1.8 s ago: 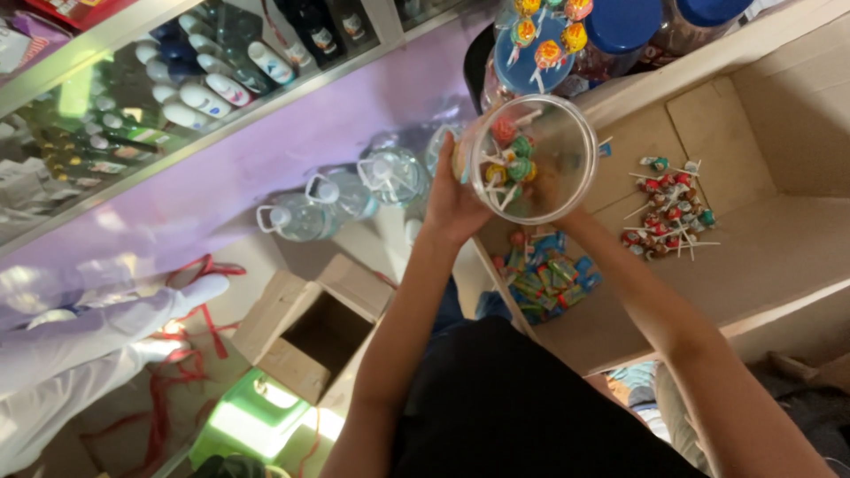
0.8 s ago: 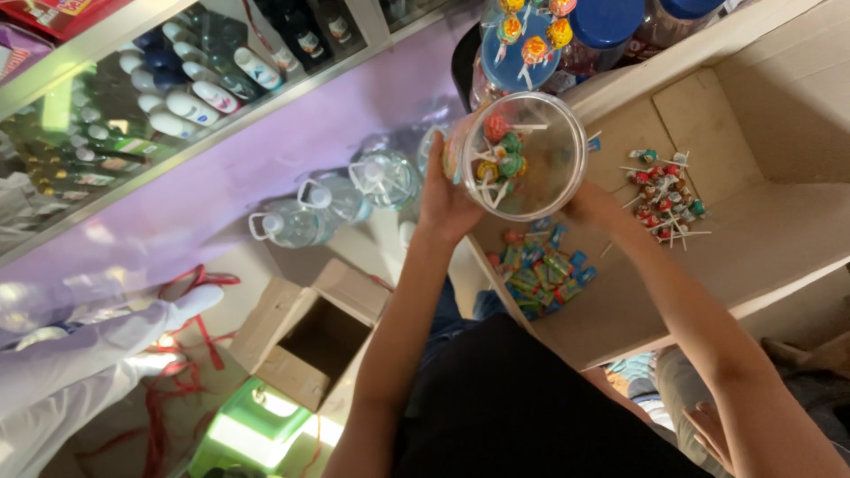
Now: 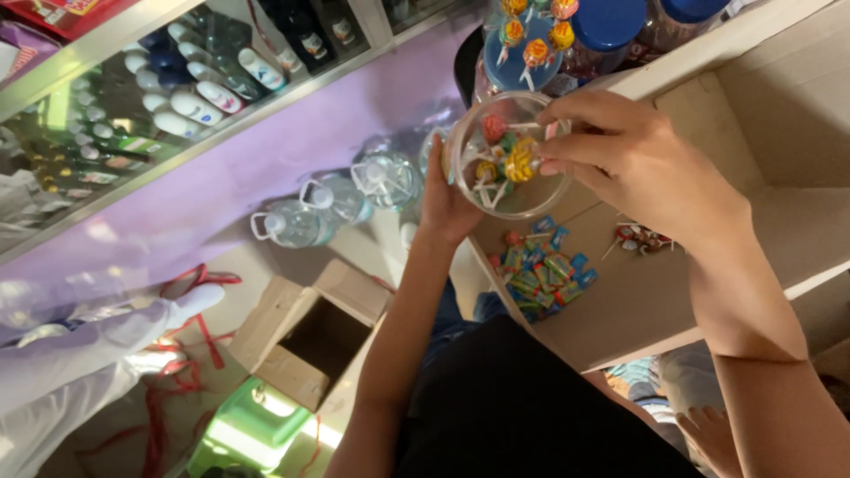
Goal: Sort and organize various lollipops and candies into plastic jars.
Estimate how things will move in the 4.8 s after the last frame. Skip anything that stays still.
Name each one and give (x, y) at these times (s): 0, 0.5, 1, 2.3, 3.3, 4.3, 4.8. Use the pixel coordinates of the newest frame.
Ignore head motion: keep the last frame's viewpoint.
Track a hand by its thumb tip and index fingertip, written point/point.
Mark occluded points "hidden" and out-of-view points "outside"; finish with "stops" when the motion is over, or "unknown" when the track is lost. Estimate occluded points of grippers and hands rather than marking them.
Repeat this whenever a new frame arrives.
clear jar with colorful label: (505, 157) (512, 156) (511, 161) (505, 158) (500, 145) (488, 68) (486, 45)
light blue lid with upright lollipops: (522, 58) (522, 58) (522, 58) (522, 58) (522, 58) (533, 9) outside
large red-orange lollipop: (513, 239) (513, 239) (513, 239) (509, 232) (481, 173) (471, 49) hidden
left hand: (435, 137)/(489, 126) (437, 134)/(491, 126) (434, 135)/(489, 128) (433, 139)/(484, 129) (441, 132)/(492, 117) (407, 84)/(478, 55) (408, 77)/(468, 50)
right hand: (547, 180)/(542, 163) (617, 119)/(602, 119) (529, 235)/(513, 221) (499, 226)/(494, 212) (576, 59)/(578, 63) (531, 69)/outside (622, 7)/outside

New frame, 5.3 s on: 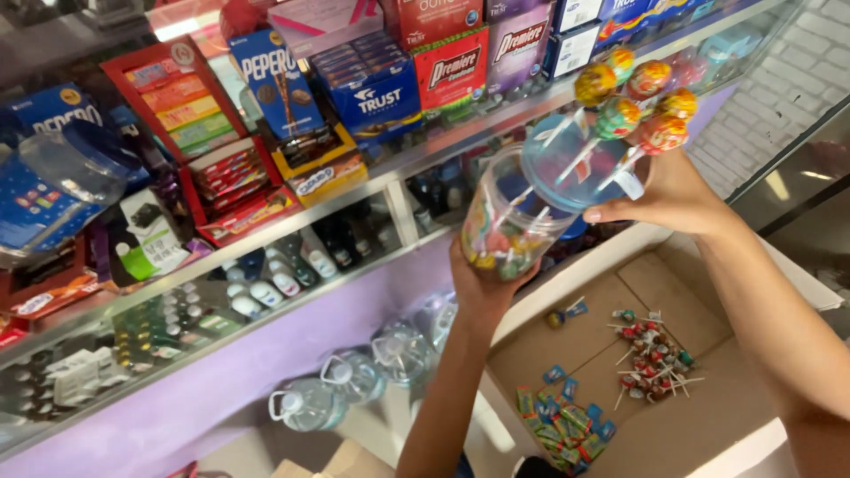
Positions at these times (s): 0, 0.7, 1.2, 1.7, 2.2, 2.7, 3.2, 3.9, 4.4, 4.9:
clear jar with colorful label: (513, 223) (531, 208) (533, 220) (543, 228) (539, 235) (526, 231) (503, 206) (527, 237) (521, 244) (502, 232)
light blue lid with upright lollipops: (579, 162) (571, 148) (559, 160) (557, 167) (552, 176) (535, 172) (516, 143) (534, 182) (530, 184) (506, 178)
left hand: (456, 232)/(493, 214) (465, 242)/(474, 212) (471, 247)/(493, 216) (485, 241)/(521, 221) (475, 239)/(517, 222) (466, 235)/(512, 213) (455, 235)/(462, 203) (541, 250)/(494, 154) (534, 234)/(489, 132) (518, 211)/(466, 141)
right hand: (589, 215)/(594, 117) (572, 209)/(585, 119) (578, 207)/(570, 145) (605, 193)/(563, 118) (590, 218)/(576, 118) (558, 217)/(544, 128) (515, 214)/(551, 120) (544, 228)/(568, 146) (564, 234)/(559, 123) (525, 229)/(526, 127)

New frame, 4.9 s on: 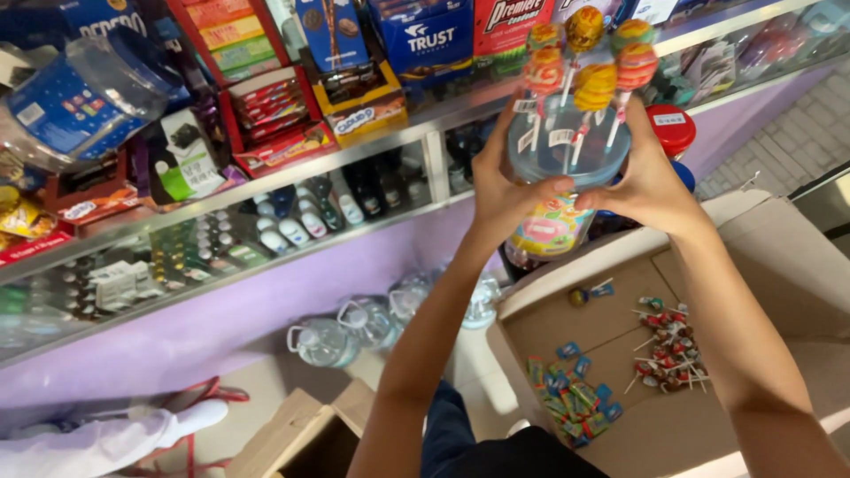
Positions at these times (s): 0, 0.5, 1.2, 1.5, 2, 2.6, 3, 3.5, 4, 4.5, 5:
clear jar with colorful label: (555, 199) (579, 141) stops
light blue lid with upright lollipops: (568, 141) (600, 85) (594, 95) stops
clear Fres jar with blue label: (80, 106) (80, 106) (80, 106) (80, 106) (80, 106) (80, 106) (80, 106) (80, 106) (80, 106) (184, 134) (209, 67)
dark blue screw lid: (145, 62) (145, 62) (145, 62) (145, 62) (145, 62) (145, 62) (145, 62) (145, 62) (145, 62) (145, 62) (228, 19)
left hand: (570, 182)/(525, 97) (578, 130)/(545, 60) (566, 133)/(556, 95) (565, 140)/(550, 96) (569, 146)/(551, 103) (572, 151)/(546, 101) (564, 147)/(540, 104) (471, 122)/(467, 126) (318, 95)/(302, 91) (247, 111)/(184, 39) (290, 97)/outside
right hand: (572, 203)/(597, 88) (590, 145)/(608, 57) (579, 153)/(596, 93) (576, 158)/(602, 84) (581, 157)/(596, 101) (585, 153)/(603, 98) (590, 155)/(613, 91) (658, 102)/(676, 85) (418, 77)/(412, 59) (272, 89)/(259, 64) (264, 82)/outside

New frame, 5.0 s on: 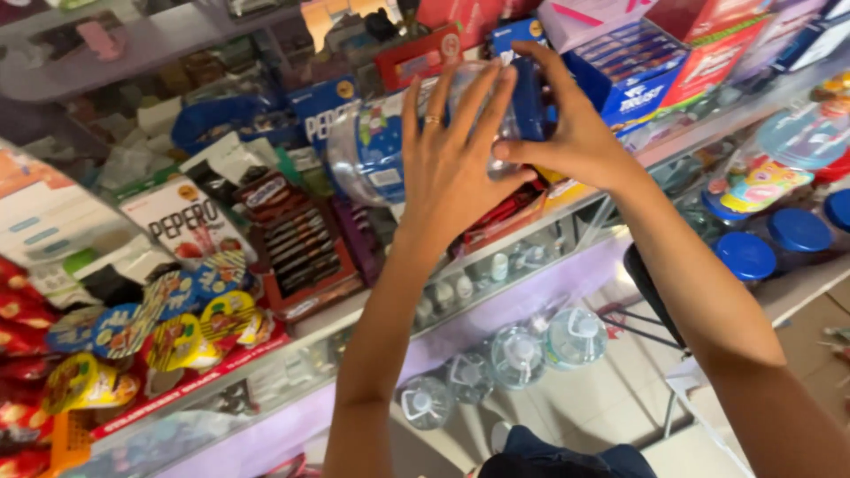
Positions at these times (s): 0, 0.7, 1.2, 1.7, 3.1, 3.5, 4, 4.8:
clear Fres jar with blue label: (412, 139) (680, 206) outside (819, 412) (772, 397) (760, 386) (761, 383) (744, 371)
dark blue screw lid: (529, 101) outside outside outside (784, 385) (793, 381) (808, 377) (808, 377)
left hand: (526, 169)/(508, 70) (579, 196)/(627, 185) (751, 290)/(809, 313) (784, 363)/(809, 387) outside/(814, 352) outside/(809, 349) outside/(811, 348) outside/(792, 341)
right hand: (498, 155)/(519, 43) (815, 312)/outside outside outside (787, 419)/(752, 364) (776, 407)/(755, 378) (765, 437)/(726, 408) (757, 438)/(737, 428)

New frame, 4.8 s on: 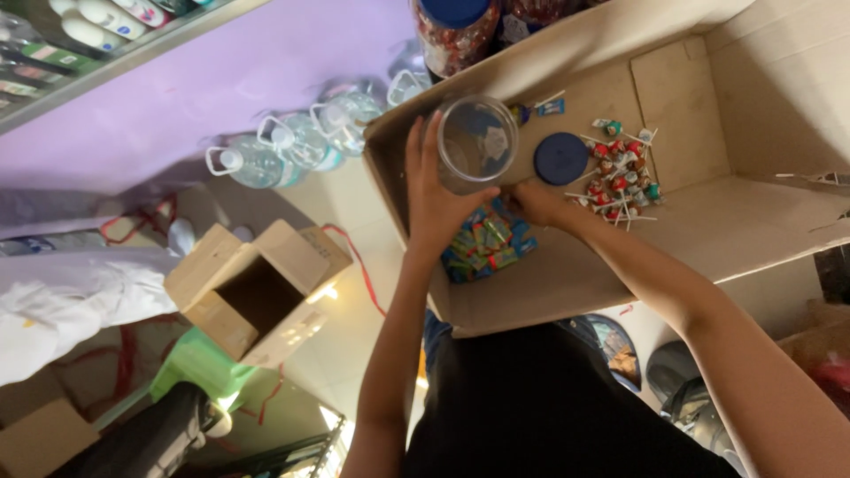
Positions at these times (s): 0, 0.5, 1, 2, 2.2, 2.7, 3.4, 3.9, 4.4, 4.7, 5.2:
clear Fres jar with blue label: (474, 145) (474, 147) (476, 146) (539, 160) (555, 163) (566, 157) (588, 154) (590, 155) (607, 165) stops
bunch of small green and red lollipops: hidden hidden (629, 139) (632, 104) (627, 106) (649, 106) (661, 134) (723, 97) (796, 153) outside (799, 166)
left hand: (497, 193)/(434, 115) (501, 193)/(434, 120) (503, 193)/(436, 121) (540, 216)/(515, 120) (551, 216)/(540, 122) (585, 202)/(531, 132) (610, 198)/(552, 137) (607, 200)/(555, 137) (620, 210)/(580, 141) (618, 210)/(581, 142) (617, 204)/(574, 143)
right hand: (509, 208)/(499, 198) (490, 231)/(489, 209) (499, 246)/(482, 241) (626, 121)/(623, 102) (614, 128)/(607, 109) (614, 123)/(604, 110) (608, 161)/(610, 140) (672, 93)/(657, 94) (639, 156)/(615, 146) (647, 174)/(619, 148) (599, 171)/(586, 146)

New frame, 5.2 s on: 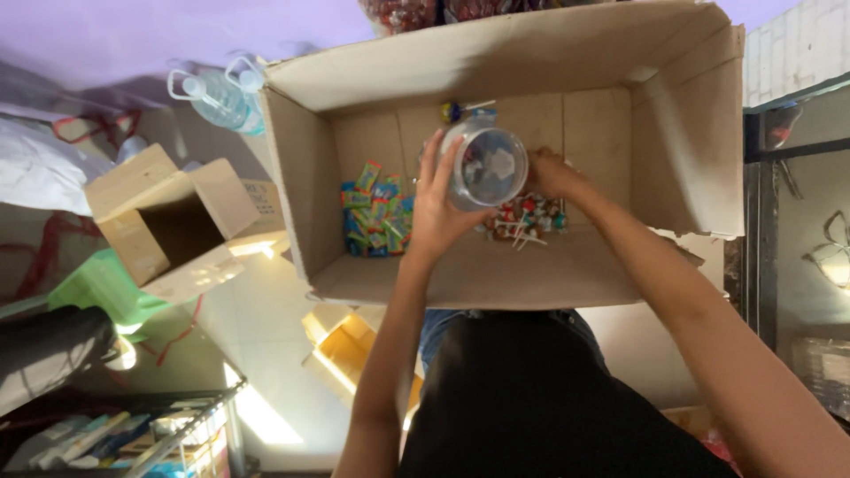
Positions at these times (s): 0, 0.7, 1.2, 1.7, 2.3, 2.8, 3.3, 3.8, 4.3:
clear Fres jar with blue label: (486, 167) (451, 150) (485, 172) (488, 170) stops
bunch of small green and red lollipops: (474, 165) (440, 158) hidden hidden hidden hidden hidden hidden hidden
small brown and white lollipop: hidden (543, 148) (496, 176) (487, 181) hidden hidden hidden hidden hidden
bunch of small red and brown lollipops: hidden hidden hidden hidden (553, 174) (533, 188) (545, 157) (532, 155) (553, 135)
left hand: (492, 214)/(458, 139) (474, 194)/(412, 129) (499, 219)/(461, 142) (500, 216)/(460, 140) (494, 206)/(448, 135) (493, 207)/(446, 134) (494, 209)/(450, 133) (492, 210)/(456, 134) (491, 210)/(457, 134)
right hand: (518, 189)/(515, 162) (545, 156)/(549, 147) (506, 185)/(504, 179) (518, 181)/(510, 159) (544, 200)/(551, 160) (534, 207)/(526, 196) (555, 172)/(558, 169) (519, 177)/(523, 156) (540, 151)/(549, 122)

